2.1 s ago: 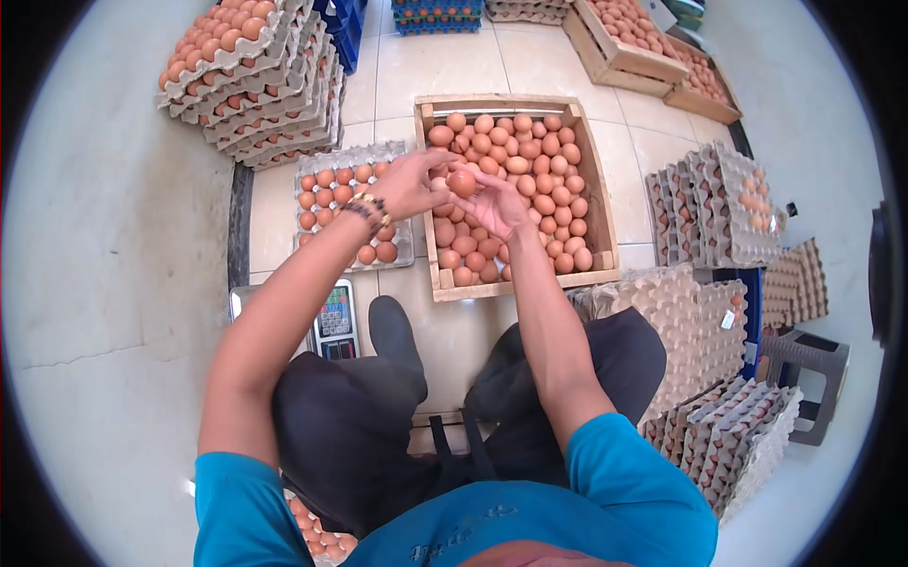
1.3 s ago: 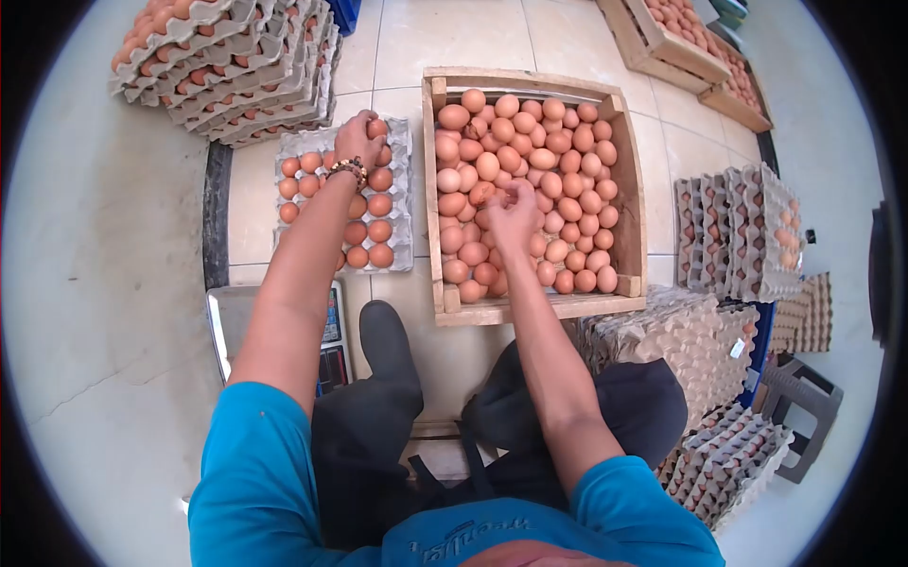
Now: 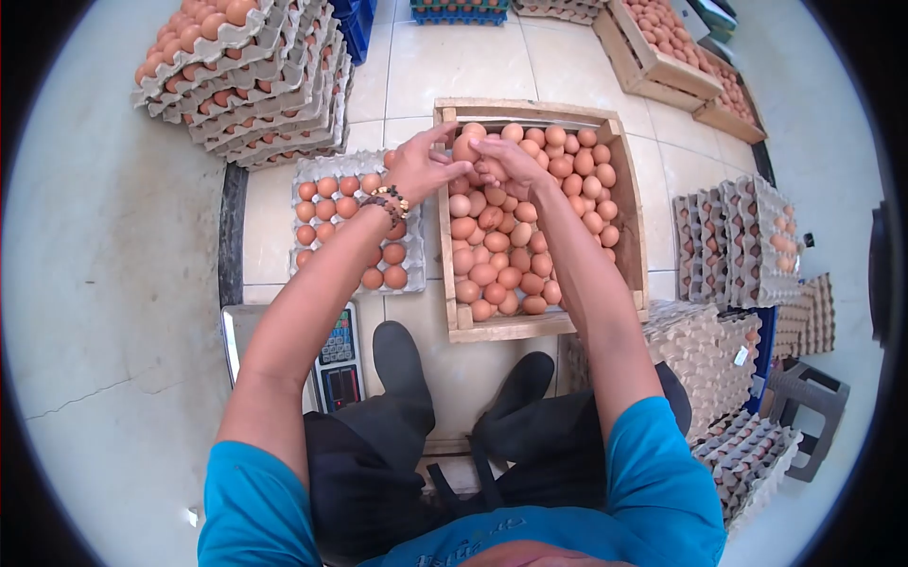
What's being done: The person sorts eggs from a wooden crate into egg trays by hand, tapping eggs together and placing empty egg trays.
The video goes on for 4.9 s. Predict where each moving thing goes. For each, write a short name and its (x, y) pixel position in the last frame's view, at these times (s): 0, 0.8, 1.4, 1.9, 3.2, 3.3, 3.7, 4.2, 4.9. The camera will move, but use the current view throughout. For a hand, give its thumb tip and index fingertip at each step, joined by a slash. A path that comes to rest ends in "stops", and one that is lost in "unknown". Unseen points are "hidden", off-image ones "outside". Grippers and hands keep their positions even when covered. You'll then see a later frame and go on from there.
brown egg: (465, 147) (367, 155) stops
brown egg: hidden hidden (463, 153) (365, 140) (348, 163) stops
brown egg: hidden hidden (490, 178) (508, 170) hidden hidden (515, 177) (487, 179) outside
brown egg: hidden hidden hidden hidden hidden hidden (483, 159) (391, 218) outside
left hand: (462, 164)/(454, 128) (377, 167)/(367, 146) (475, 167)/(482, 131) (355, 126)/(378, 128) (350, 180)/(355, 155) (348, 165)/(351, 140) (498, 169)/(508, 129) (370, 159)/(422, 158) outside
right hand: (472, 138)/(470, 151) (464, 145)/(480, 138) (481, 138)/(464, 154) (505, 148)/(496, 152) (480, 162)/(479, 150) (482, 160)/(481, 150) (507, 142)/(493, 148) (519, 178)/(464, 143) outside

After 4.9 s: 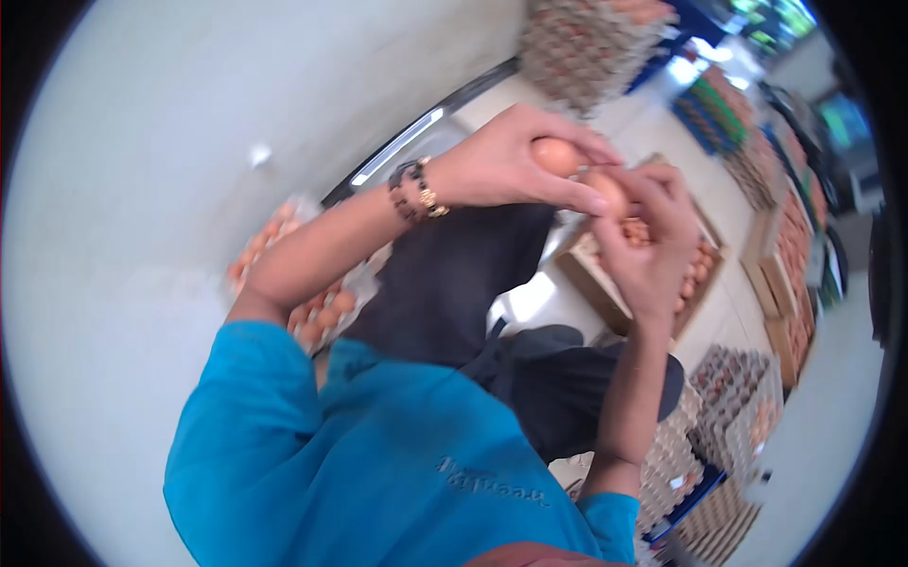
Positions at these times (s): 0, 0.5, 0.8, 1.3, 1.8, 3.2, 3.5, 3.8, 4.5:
brown egg: (603, 196) (265, 184) (245, 303) (263, 321) hidden hidden hidden hidden hidden
brown egg: (555, 156) (237, 212) (242, 319) (252, 328) (262, 336) hidden hidden hidden hidden
left hand: (596, 209)/(613, 167) (274, 201)/(262, 170) (254, 301)/(236, 300) (250, 324)/(252, 327) (268, 333)/(256, 326) (397, 218)/(389, 196) (397, 172)/(384, 148) (580, 109)/(576, 76) (680, 225)/(694, 214)
right hand: (599, 203)/(611, 170) (396, 199)/(414, 161) (465, 174)/(465, 160) (505, 171)/(487, 162) (705, 204)/(697, 196) (625, 225)/(646, 211) (633, 222)/(651, 214) (664, 216)/(687, 208) (661, 213)/(673, 197)

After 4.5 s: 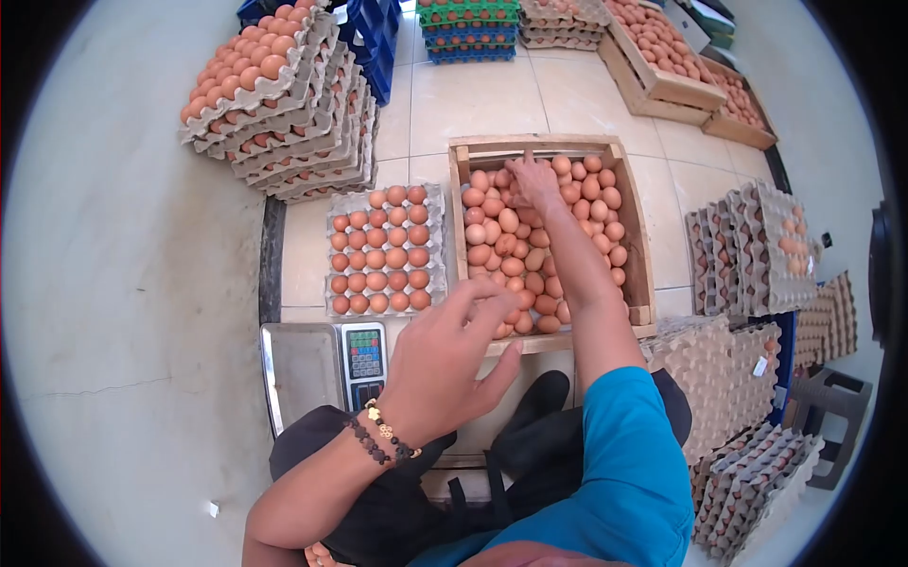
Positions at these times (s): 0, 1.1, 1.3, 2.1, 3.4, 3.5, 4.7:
brown egg: hidden (543, 299) (537, 341) (477, 353) (337, 212) (336, 205) (319, 350)
brown egg: hidden (577, 282) (583, 326) (556, 306) (581, 351) (577, 349) (385, 438)
brown egg: hidden (574, 306) (571, 346) (539, 331) hidden hidden (478, 416)
left hand: (511, 344)/(518, 305) (522, 312)/(514, 279) (549, 331)/(544, 281) (507, 294)/(523, 287) (343, 221)/(332, 200) (341, 213)/(331, 197) (387, 404)/(437, 400)
right hand: (515, 200)/(510, 169) (572, 289)/(543, 269) (588, 332)/(541, 300) (568, 273)/(532, 292) (584, 314)/(574, 316) (584, 311)/(576, 315) (475, 454)/(470, 408)

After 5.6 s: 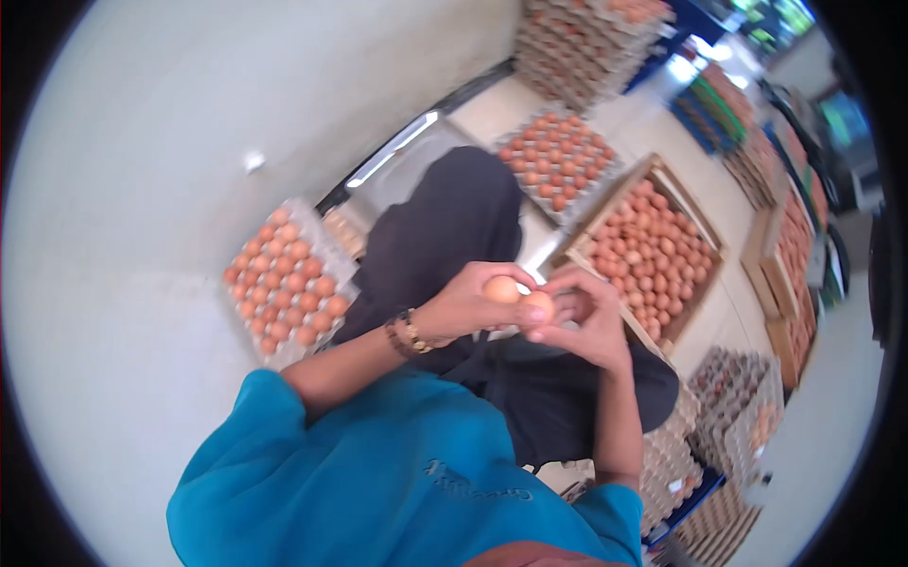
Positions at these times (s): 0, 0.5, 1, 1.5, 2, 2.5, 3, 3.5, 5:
empty grey egg tray: outside outside outside outside outside outside outside outside (700, 167)
brown egg: (501, 291) (235, 301) (284, 371) (280, 364) hidden hidden hidden hidden hidden
brown egg: (536, 306) (236, 281) (277, 349) stops
left hand: (537, 314)/(540, 297) (233, 280)/(236, 276) (283, 353)/(277, 355) (281, 360)/(265, 351) (261, 345)/(247, 341) (396, 270)/(374, 233) (485, 234)/(478, 171) (494, 238)/(488, 174) (490, 244)/(535, 164)
right hand: (533, 333)/(544, 289) (664, 265)/(635, 238) (655, 247)/(631, 231) (670, 246)/(648, 234) (756, 338)/(765, 337) (609, 442)/(638, 460) (633, 462)/(651, 478) outside (539, 295)/(663, 223)

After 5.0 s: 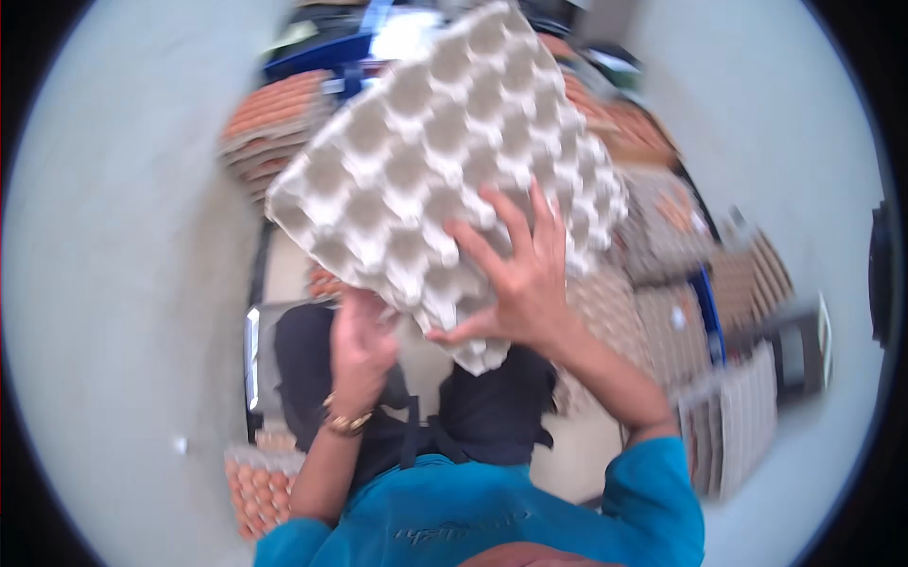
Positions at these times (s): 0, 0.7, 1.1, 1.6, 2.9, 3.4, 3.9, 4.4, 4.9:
empty grey egg tray: (447, 177) (194, 404) (183, 537) (278, 531) (278, 527) (294, 521) (294, 515) (297, 475) (297, 475)
left hand: (389, 335)/(364, 271) (139, 479)/(137, 454) unknown
right hand: (441, 333)/(456, 228) (262, 269)/(257, 191) (196, 467)/(155, 407) (275, 478)/(270, 454) (344, 543)/(369, 544) (345, 537)/(365, 537) (350, 542)/(351, 544) (601, 262)/(590, 252) (584, 221)/(587, 216)

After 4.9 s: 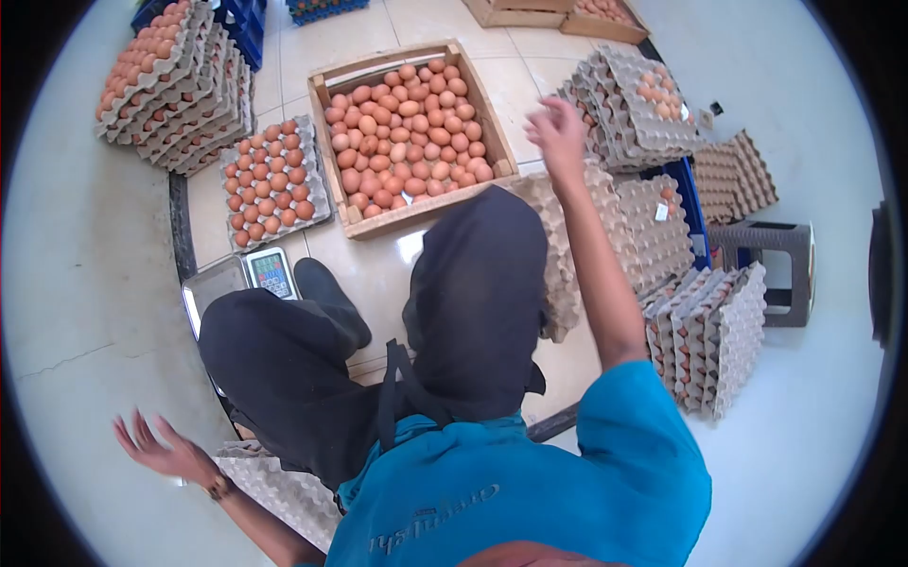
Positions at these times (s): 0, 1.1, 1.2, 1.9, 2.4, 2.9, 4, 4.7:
brown egg: hidden hidden hidden hidden (435, 80) (371, 74) (216, 106) (205, 159)
pale brown egg: hidden hidden hidden hidden hidden (403, 94) (374, 131) (380, 134)
left hand: (148, 415)/(115, 421) (344, 215)/(334, 180) (346, 217)/(337, 180) (353, 222)/(346, 178) (349, 221)/(343, 180) (337, 138)/(329, 88) (190, 115)/(226, 92) (202, 155)/(208, 153)
right hand: (530, 112)/(536, 102) (422, 99)/(429, 74) (420, 100)/(430, 75) (426, 90)/(434, 75) (428, 89)/(436, 76) (374, 77)/(361, 68) (357, 92)/(348, 105) (363, 103)/(349, 108)

